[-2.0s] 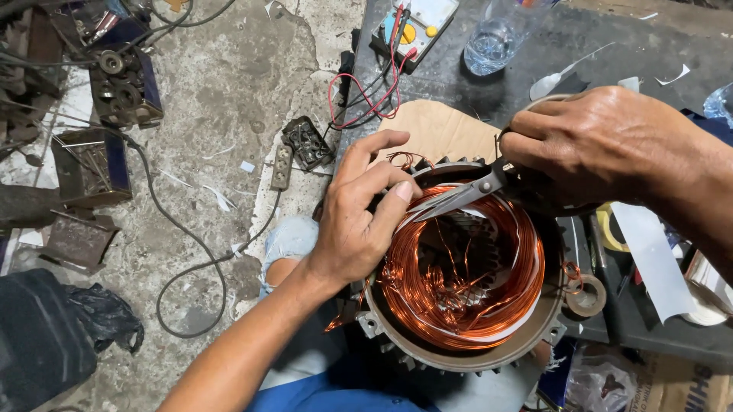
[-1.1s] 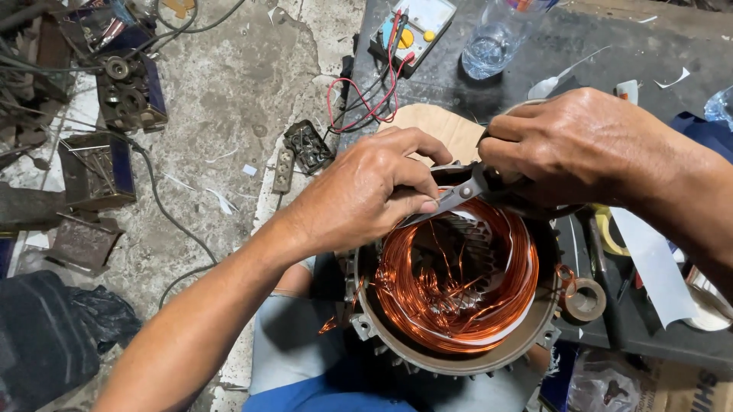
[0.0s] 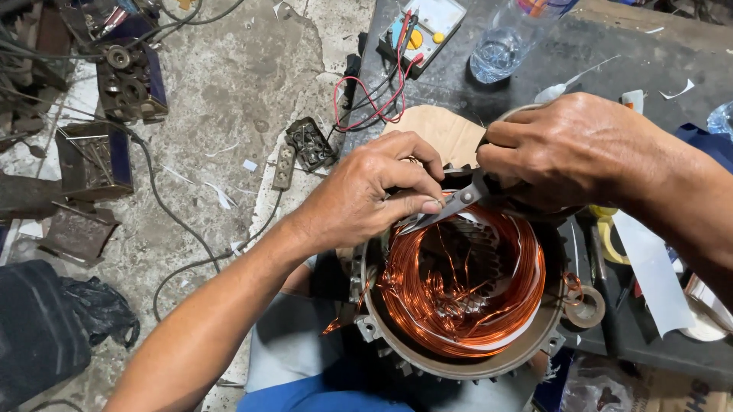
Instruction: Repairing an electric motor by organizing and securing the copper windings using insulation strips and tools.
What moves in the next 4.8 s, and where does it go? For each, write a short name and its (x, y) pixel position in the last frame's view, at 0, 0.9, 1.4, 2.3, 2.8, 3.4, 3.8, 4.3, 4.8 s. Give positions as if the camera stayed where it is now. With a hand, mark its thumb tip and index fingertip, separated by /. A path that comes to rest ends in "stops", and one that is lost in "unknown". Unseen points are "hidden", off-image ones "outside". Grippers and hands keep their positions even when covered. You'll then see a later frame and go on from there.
motor stator with copper windings: (460, 272) (459, 272) (458, 272) (458, 272) (458, 270) (458, 269) (453, 268) (465, 290) (473, 295)
large metal scissors: (468, 196) (463, 197) (472, 194) (483, 192) (475, 195) (464, 198) (469, 185) (597, 236) (561, 283)
small white insulation paper strip: hidden hidden (409, 220) (413, 218) (412, 221) (412, 218) (371, 186) hidden hidden
left hand: (442, 207)/(443, 204) (431, 203)/(430, 210) (423, 204)/(418, 208) (426, 203)/(423, 202) (434, 201)/(427, 204) (429, 198)/(428, 201) (356, 158)/(361, 157) (411, 221)/(423, 202) (484, 226)/(489, 199)
right hand: (495, 189)/(511, 169) (491, 179)/(505, 168) (506, 180)/(524, 166) (530, 187)/(534, 162) (505, 162)/(525, 165) (498, 161)/(513, 163) (509, 150)/(514, 144) (579, 248)/(609, 255) (563, 267)/(567, 256)

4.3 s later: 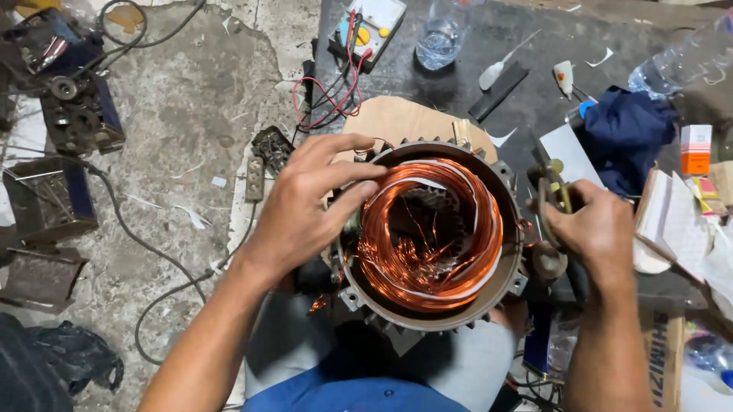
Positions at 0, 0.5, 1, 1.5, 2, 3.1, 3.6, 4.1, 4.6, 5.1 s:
motor stator with copper windings: (428, 236) (439, 244) (427, 242) (422, 239) (427, 240) (422, 223) (421, 222) (426, 221) (451, 221) (477, 225)
large metal scissors: (547, 189) (523, 237) hidden hidden hidden hidden hidden hidden hidden hidden
left hand: (374, 187)/(383, 169) (440, 183)/(443, 161) (436, 181)/(448, 158) (438, 180)/(453, 161) (438, 183)/(453, 156) (435, 177)/(434, 147) (429, 177)/(430, 144) (432, 168)/(439, 146) (441, 180)/(443, 153) (448, 174)/(448, 157)
right hand: (534, 202)/(560, 205) (523, 222)/(525, 211) (469, 210)/(482, 207) (475, 205)/(484, 222) (481, 212)/(482, 218) (507, 227)/(509, 212) (507, 228)/(510, 217) (509, 227)/(512, 214) (529, 233)/(523, 214) (533, 239)/(526, 216)

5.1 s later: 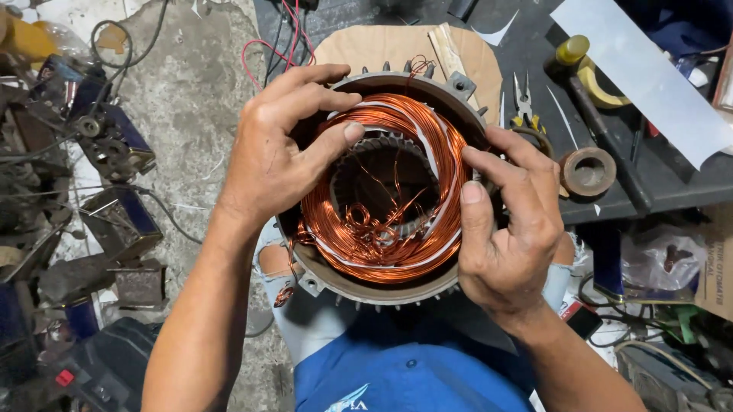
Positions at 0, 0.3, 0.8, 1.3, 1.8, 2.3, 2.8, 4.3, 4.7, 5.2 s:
motor stator with copper windings: (386, 188) (392, 188) (399, 182) (384, 177) (375, 179) (366, 177) (354, 198) (361, 201) (358, 197) (355, 195)
left hand: (359, 125)/(356, 102) (343, 122)/(359, 91) (335, 128)/(341, 86) (279, 161)/(293, 155) (284, 167)/(289, 172) (284, 168)/(288, 169) (384, 147)/(399, 100) (408, 118)/(409, 117) (382, 121)/(378, 109) (400, 137)/(395, 89)
right hand: (475, 183)/(471, 151) (482, 182)/(475, 152) (490, 186)/(479, 158) (445, 157)/(432, 141) (404, 146)/(391, 139) (445, 126)/(428, 118) (443, 178)/(444, 166) (396, 147)/(406, 139) (441, 147)/(448, 132) (557, 163)/(573, 143)

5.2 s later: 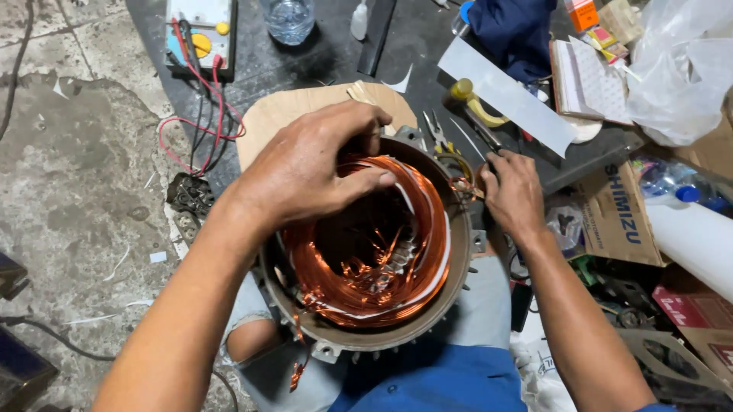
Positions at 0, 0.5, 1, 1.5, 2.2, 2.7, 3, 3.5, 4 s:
motor stator with copper windings: (366, 240) (374, 242) (377, 242) (376, 250) (365, 250) (364, 250) (360, 250) (354, 256) (354, 257)
large metal scissors: (460, 177) (460, 177) (469, 177) (481, 187) (484, 230) (462, 245) (436, 243) (423, 241) (426, 228)
left hand: (396, 179)/(381, 139) (414, 201)/(387, 147) (426, 199)/(379, 160) (387, 182)/(374, 177) (337, 177)/(352, 176) (313, 189)/(342, 174) (328, 195)/(328, 185) (317, 200)/(312, 203) (304, 201)/(302, 211)
right hand: (485, 171)/(490, 153) (518, 173)/(520, 152) (452, 195)/(456, 174) (479, 192)/(485, 180) (506, 245)/(522, 214) (490, 259)/(528, 243) (476, 254)/(515, 236) (468, 248)/(506, 227) (475, 238)/(514, 221)

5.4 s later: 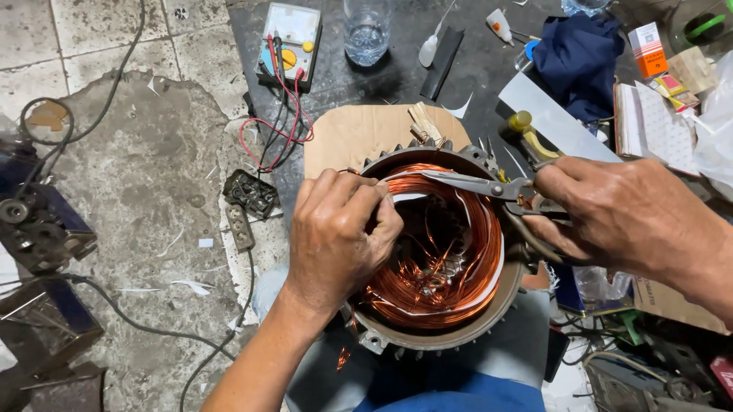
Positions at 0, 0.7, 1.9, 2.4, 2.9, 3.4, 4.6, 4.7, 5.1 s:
motor stator with copper windings: (431, 248) (437, 246) (441, 242) (441, 243) (434, 247) (431, 245) (462, 238) (457, 239) (438, 240)
large metal scissors: (497, 190) (466, 177) (455, 165) (446, 159) (542, 159) (508, 226) (506, 214) stops
left hand: (381, 195)/(381, 201) (385, 192)/(387, 198) (380, 199)/(382, 201) (370, 200)/(366, 213) (403, 189)/(397, 169) (404, 190)/(403, 171) (516, 351)/(482, 284) (518, 358)/(492, 292) (506, 336)/(488, 293)
right hand: (532, 219)/(562, 198) (509, 196)/(530, 165) (496, 178)/(519, 143) (492, 169)/(503, 136) (545, 182)/(565, 194) (519, 224)/(528, 209) (519, 348)/(498, 275) (519, 348)/(498, 281) (507, 351)/(490, 286)

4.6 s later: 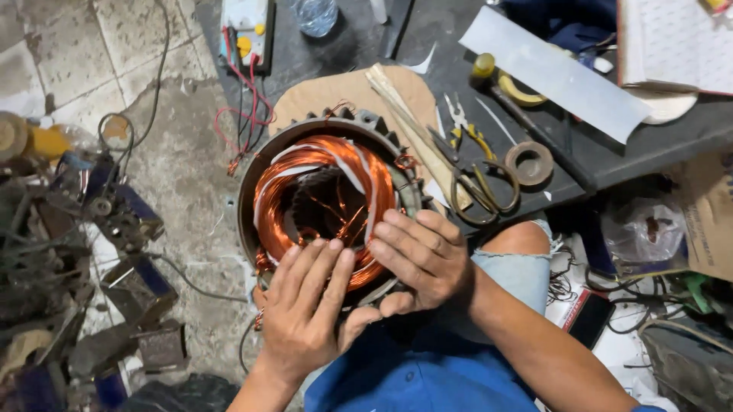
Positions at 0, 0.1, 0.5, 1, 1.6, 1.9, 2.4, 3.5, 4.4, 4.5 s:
motor stator with copper windings: (326, 212) (325, 212) (326, 214) (316, 218) (322, 220) (312, 226) (289, 255) (301, 242) (314, 227) (316, 228)
left hand: (376, 319)/(350, 255) (380, 325)/(359, 262) (376, 304)/(354, 263) (311, 280)/(311, 258) (336, 221)/(356, 212) (328, 224)/(349, 227) (261, 246)/(287, 228) (281, 233)/(276, 225) (300, 168)/(283, 133) (303, 166)/(290, 142)
right hand: (386, 315)/(373, 245) (387, 315)/(371, 251) (391, 318)/(376, 256) (385, 303)/(366, 251) (333, 267)/(339, 241) (342, 283)/(354, 267) (319, 272)/(332, 250) (306, 289)/(287, 273) (300, 289)/(280, 260) (302, 290)/(280, 258)

